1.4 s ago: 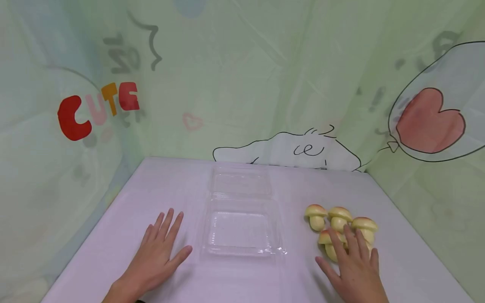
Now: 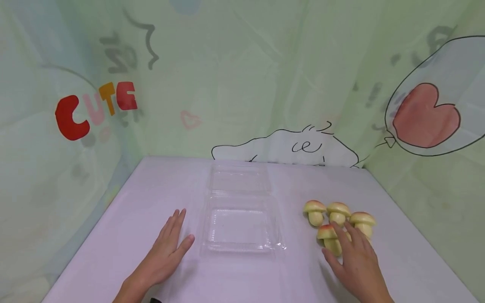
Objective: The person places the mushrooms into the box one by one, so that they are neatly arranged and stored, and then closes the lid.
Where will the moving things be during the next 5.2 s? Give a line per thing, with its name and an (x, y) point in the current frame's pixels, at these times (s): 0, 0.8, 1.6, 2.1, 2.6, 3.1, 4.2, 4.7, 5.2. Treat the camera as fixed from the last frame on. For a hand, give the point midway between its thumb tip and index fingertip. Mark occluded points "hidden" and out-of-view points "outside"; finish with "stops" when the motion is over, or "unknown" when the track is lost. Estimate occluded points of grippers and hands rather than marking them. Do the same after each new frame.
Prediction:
cream toy mushroom with red-tipped cap: (330, 238) (330, 238) (330, 238) (330, 238) (330, 238) (327, 237) (321, 232) (312, 227) (303, 221)
left hand: (201, 221) (203, 222) (206, 226) (208, 226) (211, 226) (212, 228) stops
right hand: (339, 237) (340, 235) (336, 232) (334, 235) (335, 234) (336, 234) (332, 230) (322, 225) (313, 218)

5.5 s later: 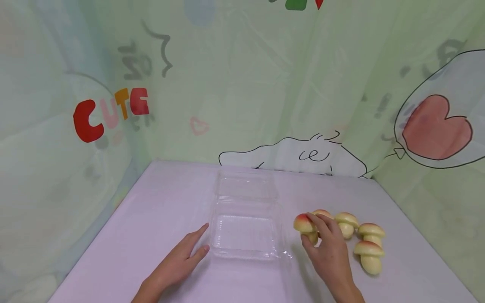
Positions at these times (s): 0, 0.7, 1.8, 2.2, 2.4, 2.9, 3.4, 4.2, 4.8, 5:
cream toy mushroom with red-tipped cap: (306, 227) (288, 220) (268, 213) (256, 213) (252, 212) (243, 212) (234, 215) (230, 218) (227, 219) (226, 219)
right hand: (316, 225) (299, 219) (278, 210) (266, 209) (262, 209) (253, 210) (245, 213) (240, 215) (238, 217) (236, 217)

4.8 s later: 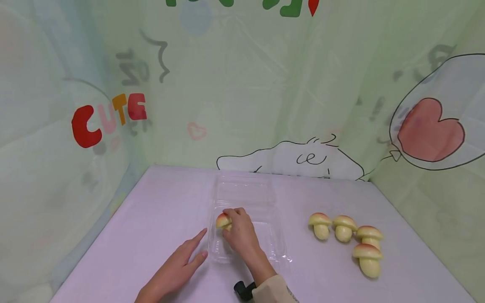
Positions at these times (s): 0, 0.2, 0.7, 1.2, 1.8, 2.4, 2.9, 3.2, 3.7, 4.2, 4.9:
right hand: (236, 220) (234, 221) (233, 220) (234, 218) (234, 218) (234, 218) (241, 217) (244, 215) (250, 211) (255, 212) (264, 208)

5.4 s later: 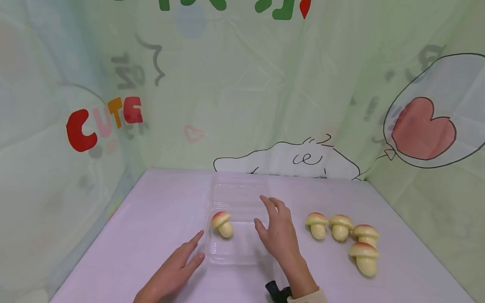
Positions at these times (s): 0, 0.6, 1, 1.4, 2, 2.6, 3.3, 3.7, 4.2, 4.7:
cream toy mushroom with red-tipped cap: (318, 226) (318, 226) (318, 226) (318, 226) (318, 226) (318, 226) (318, 226) (316, 224) (312, 221) (305, 216)
right hand: (270, 208) (278, 208) (284, 210) (293, 210) (307, 209) (326, 212) (325, 216) (325, 219) (323, 217) (316, 213)

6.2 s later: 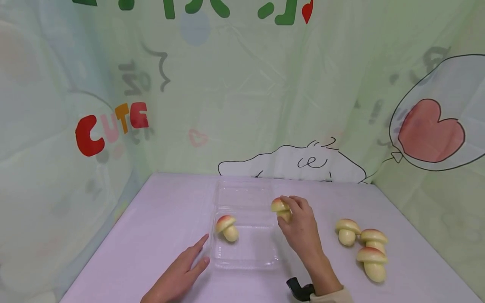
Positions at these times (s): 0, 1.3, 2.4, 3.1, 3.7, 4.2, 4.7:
cream toy mushroom with red-tipped cap: (282, 210) (255, 214) (248, 223) (246, 226) stops
right hand: (292, 208) (265, 213) (258, 221) stops

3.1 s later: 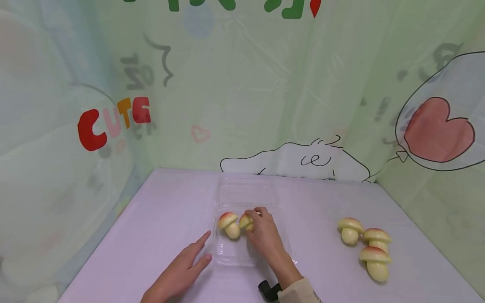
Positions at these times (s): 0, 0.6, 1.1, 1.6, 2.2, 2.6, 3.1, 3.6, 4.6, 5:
right hand: (259, 222) (260, 222) (260, 222) (259, 221) (270, 213) (279, 210) (302, 207) (319, 210) (347, 216) (355, 220)

